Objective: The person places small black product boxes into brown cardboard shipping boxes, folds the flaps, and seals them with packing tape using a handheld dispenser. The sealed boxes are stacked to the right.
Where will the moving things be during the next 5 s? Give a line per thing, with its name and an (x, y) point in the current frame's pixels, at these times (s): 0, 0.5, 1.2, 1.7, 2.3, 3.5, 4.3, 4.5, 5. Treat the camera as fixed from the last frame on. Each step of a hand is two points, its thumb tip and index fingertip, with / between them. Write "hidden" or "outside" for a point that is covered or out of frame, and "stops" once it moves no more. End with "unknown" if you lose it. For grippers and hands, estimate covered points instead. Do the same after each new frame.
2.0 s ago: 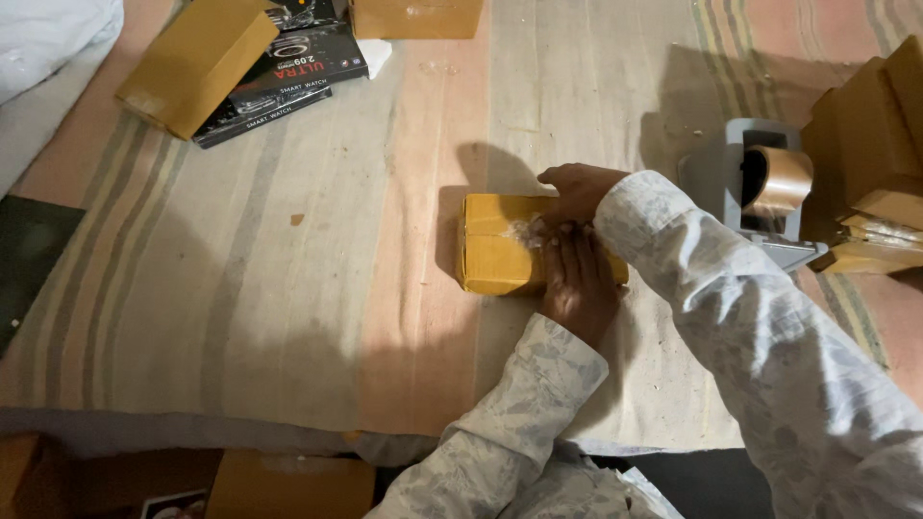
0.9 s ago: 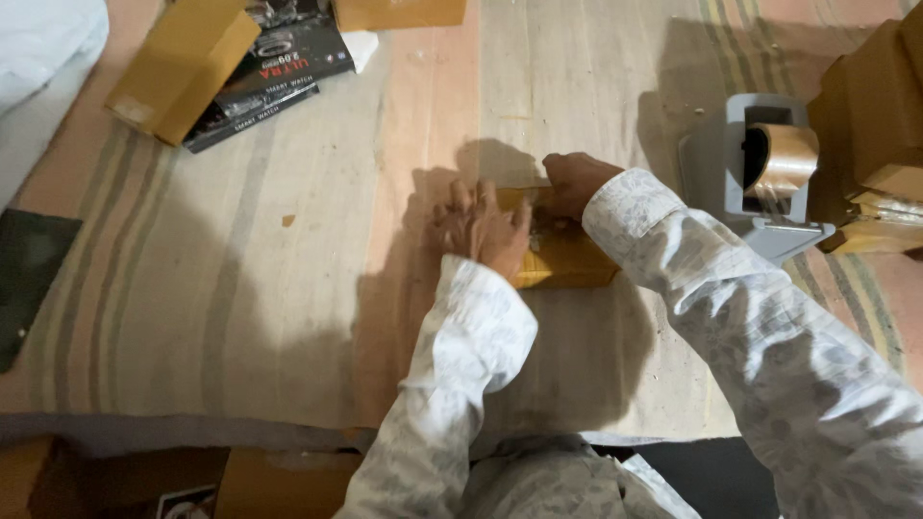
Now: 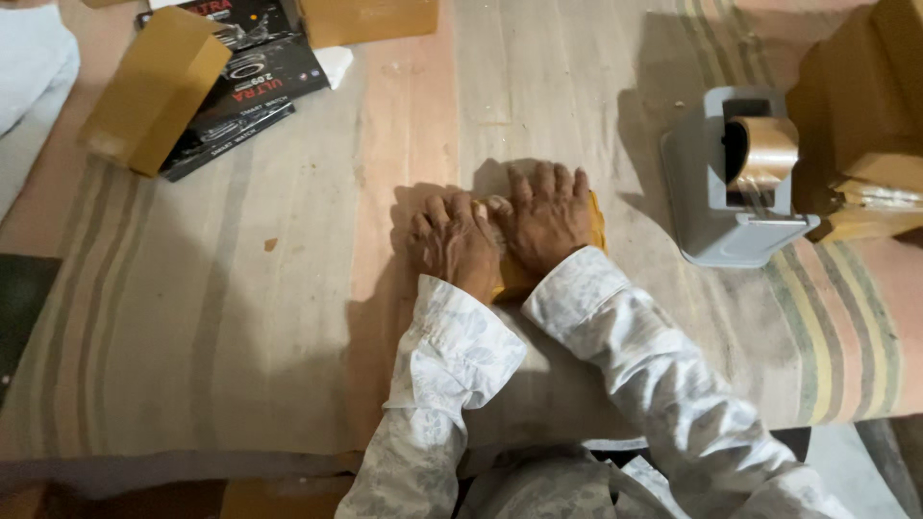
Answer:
tape-wrapped brown cardboard box: (519, 245) (528, 264) (602, 303) (580, 278) (593, 291) (663, 315) outside outside outside
left hand: (480, 213)/(465, 211) (526, 240)/(463, 204) (502, 277)/(493, 271) (520, 239)/(512, 214) (516, 272)/(478, 243) (542, 320)/(526, 283) (915, 289)/(843, 235) outside/(863, 224) (876, 347)/(839, 297)
right hand: (494, 206)/(510, 175) (569, 224)/(590, 185) (639, 268)/(625, 260) (535, 259)/(535, 219) (599, 260)/(633, 226) (686, 270)/(669, 264) outside outside outside

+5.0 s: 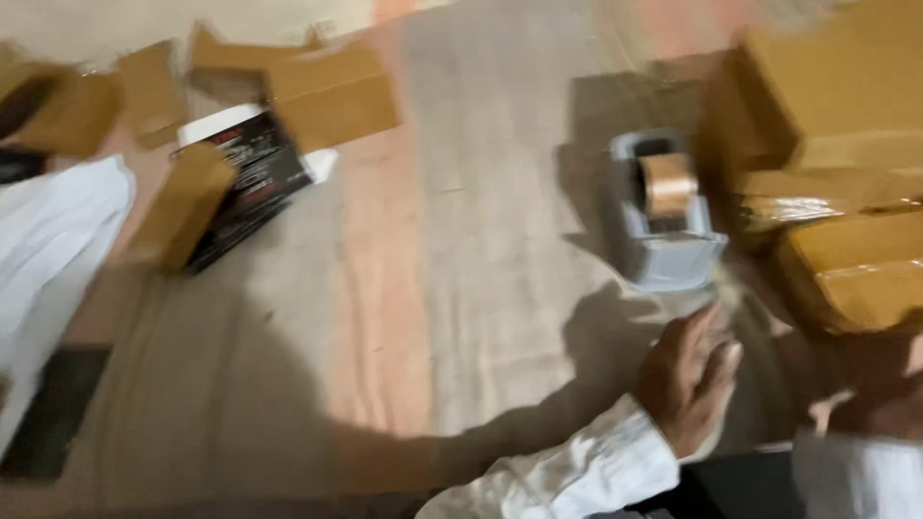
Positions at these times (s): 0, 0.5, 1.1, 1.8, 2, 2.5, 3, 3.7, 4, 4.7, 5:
flat brown cardboard box with end flap: (180, 206) (180, 206) (165, 215) (449, 340) (450, 316) (480, 315) (471, 314) (515, 262) stops
black Ultra smartwatch box: hidden hidden hidden hidden hidden hidden hidden (208, 353) (208, 353) (316, 269) (349, 239)
white and black smartwatch box: hidden hidden hidden hidden hidden hidden hidden (210, 299) (210, 299) (252, 262) (271, 265)
white and black smartwatch box: hidden hidden hidden hidden hidden hidden hidden (198, 412) (198, 412) (335, 303) (362, 275)
left hand: (724, 349)/(700, 306) (260, 294)/(234, 285) (182, 285)/(132, 249) (377, 335)/(383, 306) (343, 286)/(333, 270) (414, 289)/(394, 257) (479, 365)/(432, 326) (473, 322)/(472, 288) (306, 342)/(296, 325) (286, 286)/(214, 302) (375, 296)/(286, 275)
right hand: (877, 299)/(904, 279) (441, 361)/(429, 339) (444, 359)/(438, 335) (503, 295)/(518, 239) (505, 321)/(512, 260) (508, 310)/(511, 278) (529, 369)/(529, 321) (550, 313)/(539, 284) (546, 325)/(535, 286) stops

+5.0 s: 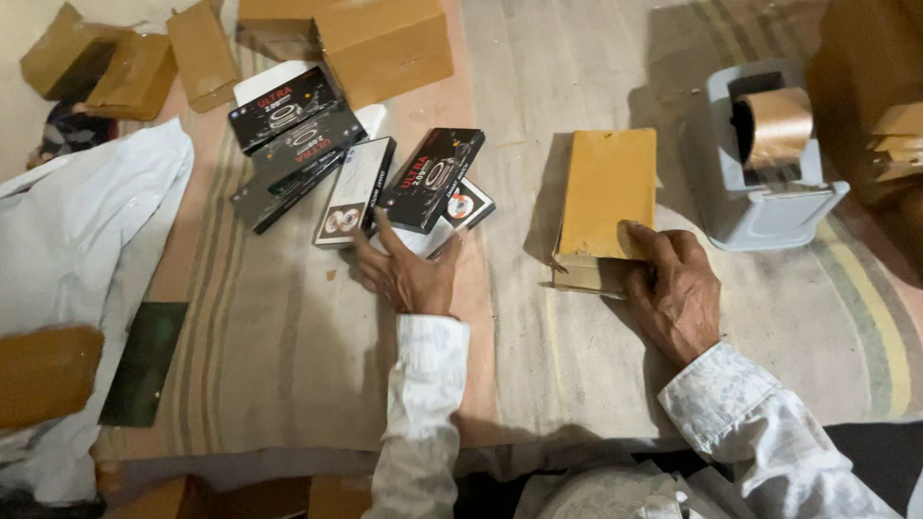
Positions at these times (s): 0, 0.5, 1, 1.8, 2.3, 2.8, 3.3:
flat brown cardboard box with end flap: (607, 203) (610, 201) (570, 199) (541, 267) (538, 265) (529, 265) (532, 273)
black Ultra smartwatch box: (431, 179) (413, 163) (602, 329) (718, 280) (803, 277) (764, 285) (736, 293)
white and black smartwatch box: (444, 216) (410, 137) (443, 161) stops
left hand: (454, 239)/(370, 214) (418, 197)/(342, 168) (569, 362)/(578, 351) (682, 321)/(679, 337) (619, 224)/(606, 205) (625, 255)/(605, 212) (646, 322)/(612, 209)
right hand: (642, 268)/(637, 223) (644, 265)/(641, 223) (653, 241)/(653, 210) (805, 306)/(781, 289) (878, 313)/(881, 297) (823, 300)/(826, 302) (806, 300)/(808, 285)

